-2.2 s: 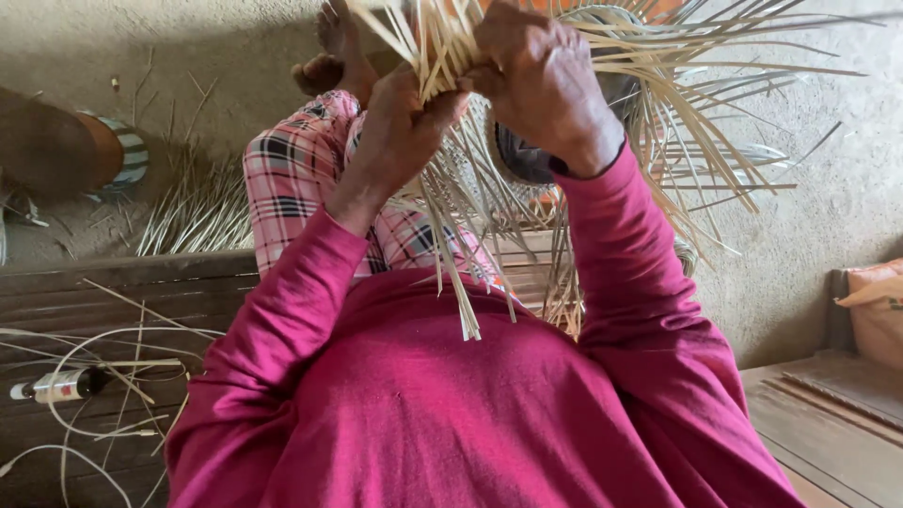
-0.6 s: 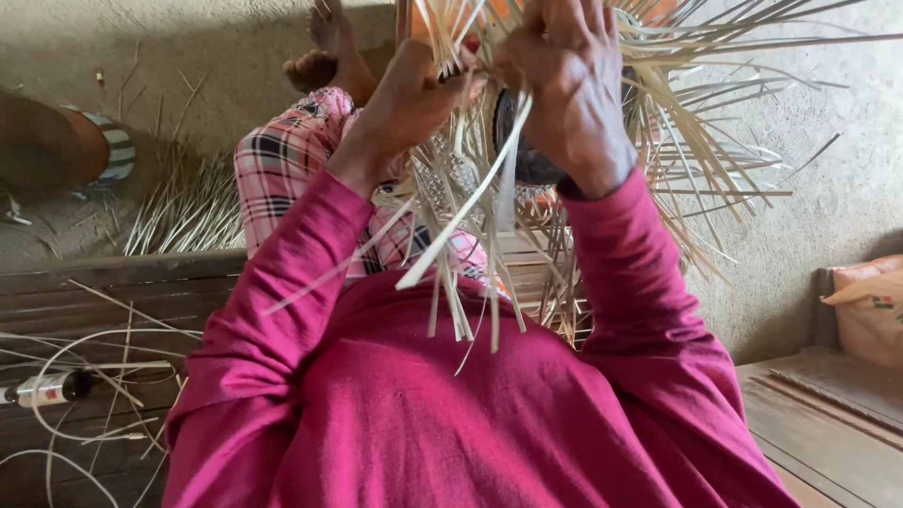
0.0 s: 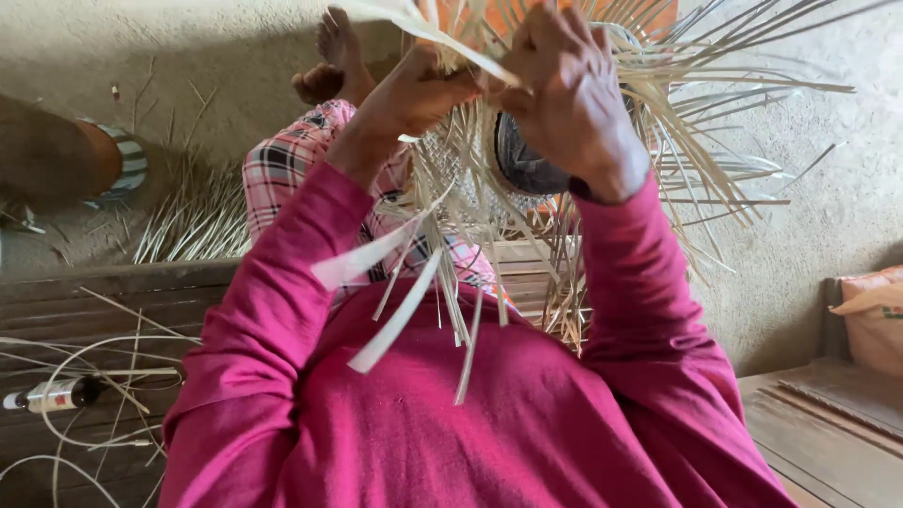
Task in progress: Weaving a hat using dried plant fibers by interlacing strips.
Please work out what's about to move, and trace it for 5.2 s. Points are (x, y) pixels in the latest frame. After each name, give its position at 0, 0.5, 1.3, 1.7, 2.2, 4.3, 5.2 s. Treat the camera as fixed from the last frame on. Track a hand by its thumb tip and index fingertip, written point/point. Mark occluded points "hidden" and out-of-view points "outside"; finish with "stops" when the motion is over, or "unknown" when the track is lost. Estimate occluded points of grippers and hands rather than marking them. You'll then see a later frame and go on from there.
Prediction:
left hand: (486, 96)/(488, 70) (487, 87)/(502, 85) (503, 77)/(465, 81) (484, 87)/(475, 95) (504, 93)/(498, 110) (500, 84)/(480, 82) (501, 86)/(469, 96)
right hand: (478, 87)/(517, 79) (486, 17)/(498, 27) (502, 83)/(517, 92) (554, 99)/(545, 99) (475, 85)/(483, 89) (490, 175)/(492, 186) (544, 86)/(546, 106)

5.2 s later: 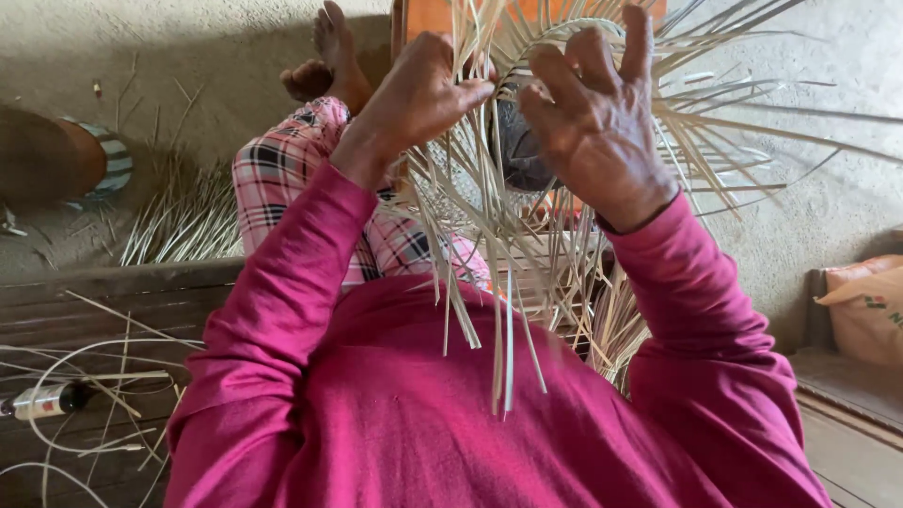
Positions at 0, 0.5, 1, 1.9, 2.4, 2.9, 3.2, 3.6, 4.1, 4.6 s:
left hand: (495, 83)/(463, 93) (491, 84)/(454, 73) (486, 75)/(475, 89) (481, 86)/(477, 28) (483, 89)/(438, 87) (482, 102)/(462, 99) (483, 84)/(463, 96) (480, 91)/(462, 83) (399, 177)/(382, 175) (428, 168)/(403, 191)

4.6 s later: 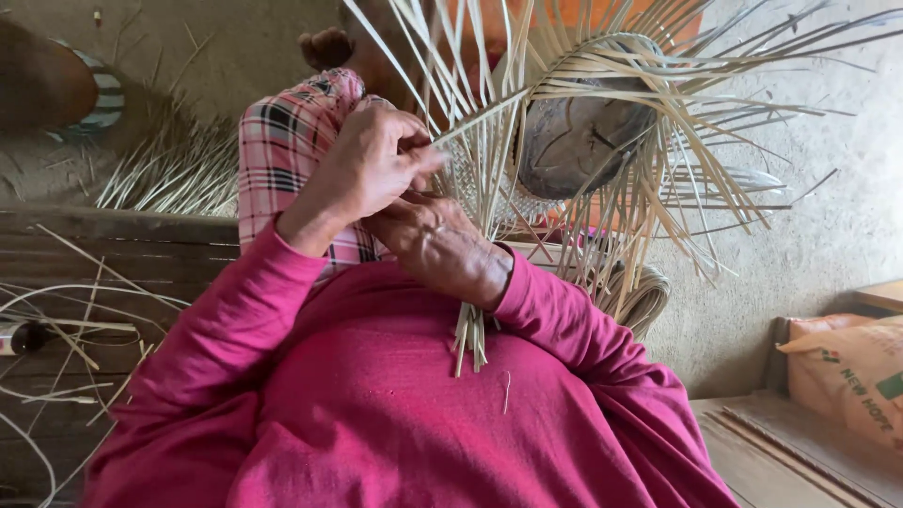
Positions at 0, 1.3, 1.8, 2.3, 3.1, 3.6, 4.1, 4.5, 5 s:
partly woven straw hat with loose strips: (547, 127) (532, 137) (536, 135) (541, 136) (544, 138) (547, 128) (539, 159) stops
left hand: (455, 157)/(424, 177) (446, 131)/(446, 143) (437, 141)/(430, 149) (405, 142)/(412, 124) (444, 128)/(434, 151) (449, 152)/(435, 118) (468, 131)/(472, 130) (476, 107)/(483, 100) (479, 112)/(482, 107)
right hand: (393, 228)/(362, 222) (470, 81)/(463, 95) (439, 108)/(466, 102) (418, 118)/(434, 125) (436, 143)/(443, 137) (443, 121)/(457, 118) (459, 120)/(459, 101) (469, 116)/(460, 104) (488, 123)/(483, 104)

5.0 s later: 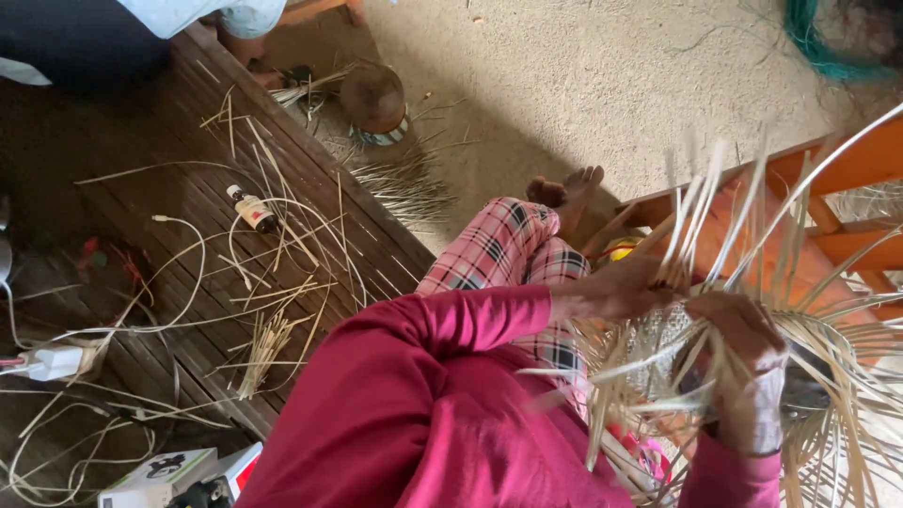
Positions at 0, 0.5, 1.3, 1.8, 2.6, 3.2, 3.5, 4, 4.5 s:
partly woven straw hat with loose strips: (713, 360) (719, 362) (717, 366) (729, 344) (733, 346) (732, 345) (750, 343) (746, 346) (743, 346)
left hand: (680, 301)/(682, 300) (695, 296)/(684, 305) (691, 299)/(694, 302) (699, 293)/(677, 296) (695, 303)/(726, 297) (699, 298)/(701, 301) (726, 297)/(690, 302) (738, 303)/(732, 305) (721, 299)/(707, 298)
right hand: (685, 312)/(690, 298) (688, 314)/(697, 311) (713, 307)/(709, 304) (710, 300)/(718, 292) (743, 287)/(743, 292) (743, 305)/(747, 293) (746, 305)/(747, 308) (763, 292)/(778, 311) (755, 303)/(759, 321)

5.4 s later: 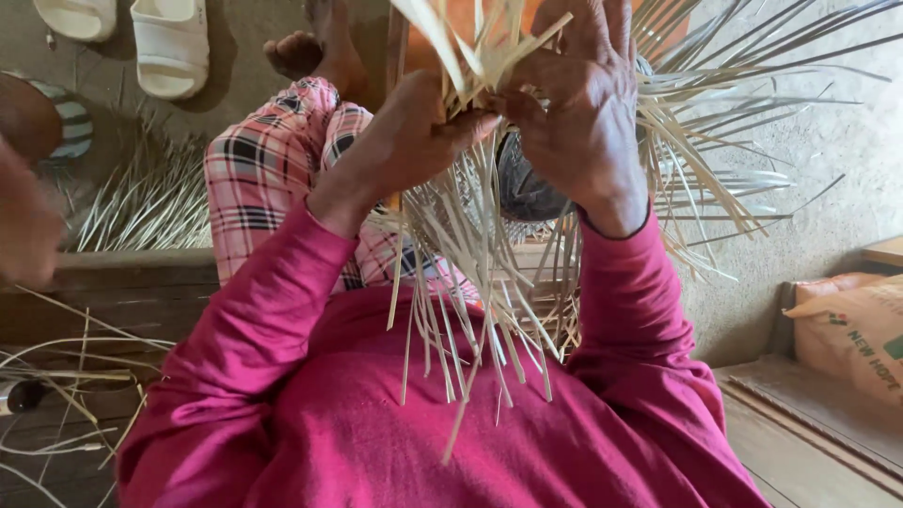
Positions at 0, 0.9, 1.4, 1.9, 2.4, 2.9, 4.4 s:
partly woven straw hat with loose strips: (525, 152) (531, 146) (537, 142) (537, 148) (550, 145) (533, 150) (535, 156)
left hand: (500, 115)/(487, 125) (486, 131)/(450, 110) (509, 125)/(457, 122) (510, 117)/(504, 115) (509, 115)/(478, 125) (398, 202)/(376, 197) (384, 193)/(385, 212)
right hand: (496, 88)/(506, 89) (578, 91)/(562, 125) (573, 34)/(592, 13) (528, 100)/(524, 105) (361, 225)/(353, 230) (368, 251)/(360, 252) (386, 160)/(389, 155)

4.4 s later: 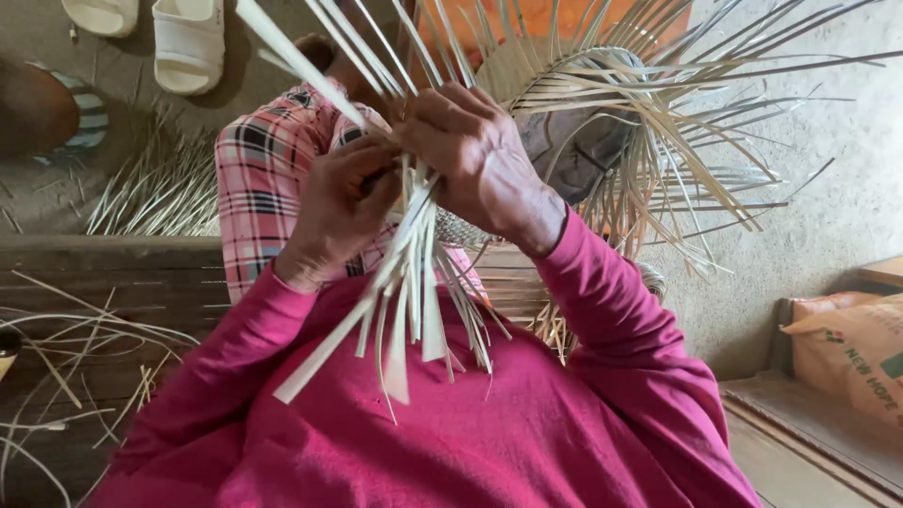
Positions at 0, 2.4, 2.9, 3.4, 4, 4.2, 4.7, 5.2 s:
partly woven straw hat with loose strips: (539, 141) (519, 153) (531, 144) (518, 149) stops
left hand: (393, 173)/(393, 191) (393, 141)/(424, 142) (393, 131)/(425, 137) (444, 137)/(458, 123) (416, 154)/(439, 130) (457, 122)/(450, 153) (460, 118)/(445, 163) (471, 110)/(460, 137)
right hand: (397, 139)/(400, 134) (433, 138)/(442, 143) (444, 111)/(457, 128) (442, 118)/(460, 97) (445, 112)/(459, 106) (456, 132)/(465, 136) (476, 129)/(473, 134) (457, 123)/(488, 85)

